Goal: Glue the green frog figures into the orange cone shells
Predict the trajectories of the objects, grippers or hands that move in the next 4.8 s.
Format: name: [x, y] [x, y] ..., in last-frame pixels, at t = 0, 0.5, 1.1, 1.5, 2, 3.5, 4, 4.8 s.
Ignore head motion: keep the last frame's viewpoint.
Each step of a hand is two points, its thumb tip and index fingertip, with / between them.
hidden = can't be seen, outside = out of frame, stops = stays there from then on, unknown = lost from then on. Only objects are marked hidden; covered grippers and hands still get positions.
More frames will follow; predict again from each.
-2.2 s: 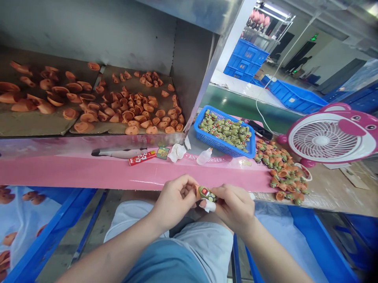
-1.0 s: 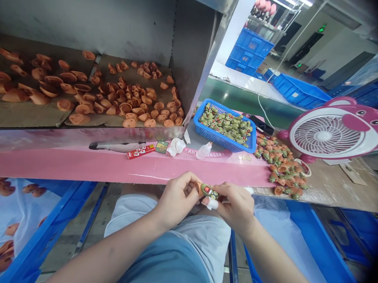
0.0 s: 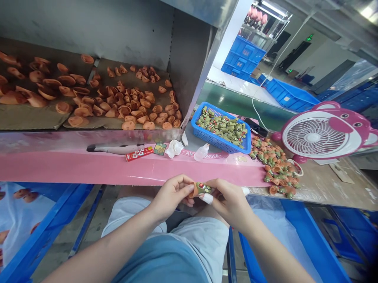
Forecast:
orange cone shell: [196, 189] [192, 190] [193, 189] [194, 191] [195, 196] [197, 199] [193, 194] [191, 195]
green frog figure: [204, 189] [202, 189] [207, 194] [207, 196] [208, 201] [213, 202] [211, 194] [206, 191]
left hand: [197, 186]/[195, 188] [193, 183]/[194, 182] [198, 197]/[197, 181] [199, 201]/[198, 184] [200, 206]/[200, 188] [201, 207]/[201, 190] [192, 203]/[199, 184] [195, 196]/[196, 190]
right hand: [204, 196]/[204, 189] [208, 196]/[201, 186] [206, 196]/[210, 196] [208, 198]/[212, 200] [208, 208]/[212, 206] [211, 208]/[213, 209] [209, 200]/[206, 197] [211, 204]/[202, 194]

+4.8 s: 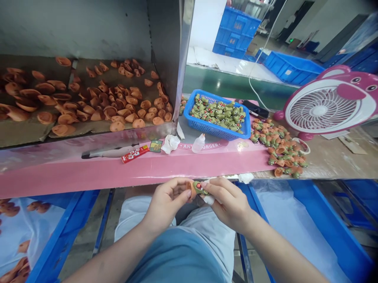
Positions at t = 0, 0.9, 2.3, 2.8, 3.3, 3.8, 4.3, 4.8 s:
orange cone shell: [192, 189] [241, 145] stops
green frog figure: [200, 188] [245, 144] stops
clear glue bottle: [198, 144] [198, 145] [238, 212] [231, 212] [229, 215] [230, 214] [227, 212] [224, 213]
left hand: [194, 191]/[195, 185] [140, 101]/[140, 101] [189, 187]/[191, 185] stops
right hand: [212, 197]/[200, 189] [196, 152]/[203, 139] [230, 222]/[240, 196] [224, 220]/[234, 197] [224, 220]/[230, 200] [224, 221]/[232, 198] [221, 219]/[230, 197] [219, 220]/[228, 197]

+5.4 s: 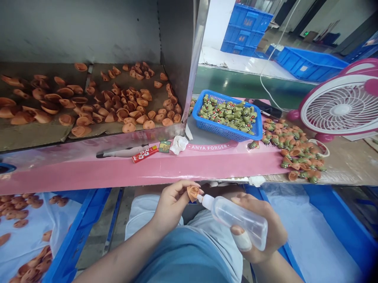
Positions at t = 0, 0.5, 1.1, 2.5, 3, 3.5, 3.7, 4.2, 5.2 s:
clear glue bottle: [237, 219] [240, 219] [239, 215] [206, 149] stops
orange cone shell: [193, 193] [192, 192] [193, 192] hidden hidden hidden [184, 183] [195, 198] [202, 201]
green frog figure: hidden hidden hidden hidden hidden [256, 120] [236, 142] [208, 197] [208, 196]
right hand: [231, 224]/[239, 203] [236, 227]/[241, 204] [233, 220]/[238, 202] [248, 137]/[247, 129] [245, 122]/[245, 123] [255, 119]/[256, 121] [239, 148]/[236, 141] [225, 202]/[219, 205] [223, 220]/[213, 210]

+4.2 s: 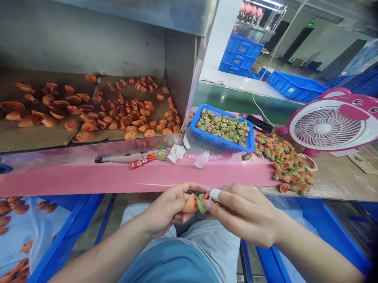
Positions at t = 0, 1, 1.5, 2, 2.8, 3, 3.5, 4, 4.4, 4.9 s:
orange cone shell: [190, 204] [198, 209] [202, 212] [203, 221] [201, 219] [202, 212] [199, 207] [198, 208] [197, 207] [197, 220]
green frog figure: [202, 203] [202, 203] [205, 204] [205, 212] [204, 211] [205, 205] [208, 212] [209, 212] [210, 212] [213, 220]
left hand: [197, 198]/[205, 191] [200, 209]/[212, 193] [203, 210]/[210, 198] [204, 211]/[204, 219] [202, 211]/[199, 209] [194, 208]/[202, 207] [197, 220]/[200, 198] [199, 219]/[198, 195] [200, 217]/[199, 194] [198, 223]/[207, 203]
right hand: [217, 208]/[212, 210] [215, 225]/[206, 217] [221, 230]/[208, 219] [222, 240]/[210, 230] [218, 240]/[209, 230] [220, 226]/[209, 217] [223, 212]/[210, 209] [223, 217]/[209, 210] [219, 218]/[209, 210] [228, 227]/[213, 216]

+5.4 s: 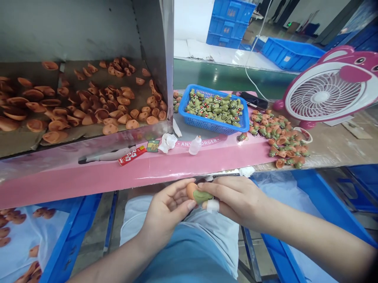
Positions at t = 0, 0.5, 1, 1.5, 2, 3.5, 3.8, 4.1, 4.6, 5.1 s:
clear glue bottle: [195, 145] [195, 145] [195, 145] [195, 145] [193, 145] [232, 148] [241, 164] [260, 200] [239, 224] [230, 222]
orange cone shell: [191, 190] [193, 194] [200, 198] [263, 149] stops
green frog figure: [202, 196] [199, 201] [206, 191] [256, 147] stops
orange cone shell: hidden hidden hidden hidden hidden [159, 176] [178, 191] [185, 195] [184, 195] [182, 193]
left hand: [196, 201]/[194, 181] [194, 197]/[195, 187] [197, 194]/[199, 203] [142, 157]/[145, 160] [124, 94]/[121, 96] [164, 176]/[165, 170] [181, 190]/[181, 183] [186, 189]/[188, 185] [182, 188]/[184, 188] [180, 186]/[181, 186]
right hand: [209, 201]/[200, 188] [212, 198]/[195, 192] [205, 195]/[207, 197] [238, 151]/[231, 153] [194, 152]/[196, 141] [233, 152]/[234, 147] [242, 166]/[239, 157] [259, 206]/[252, 181] [232, 230]/[236, 202] [226, 226]/[228, 203]

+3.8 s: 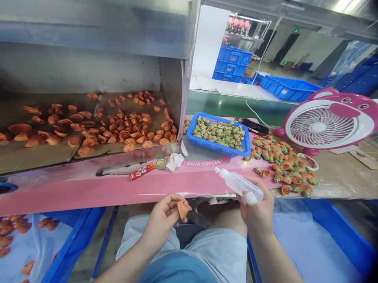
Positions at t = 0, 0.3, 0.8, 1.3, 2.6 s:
clear glue bottle: [241, 186] [255, 220] [236, 240] [228, 237] [220, 231]
right hand: [243, 189]/[241, 180] [256, 227]/[251, 203] [232, 251]/[236, 221] [228, 247]/[229, 222] [223, 243]/[224, 216]

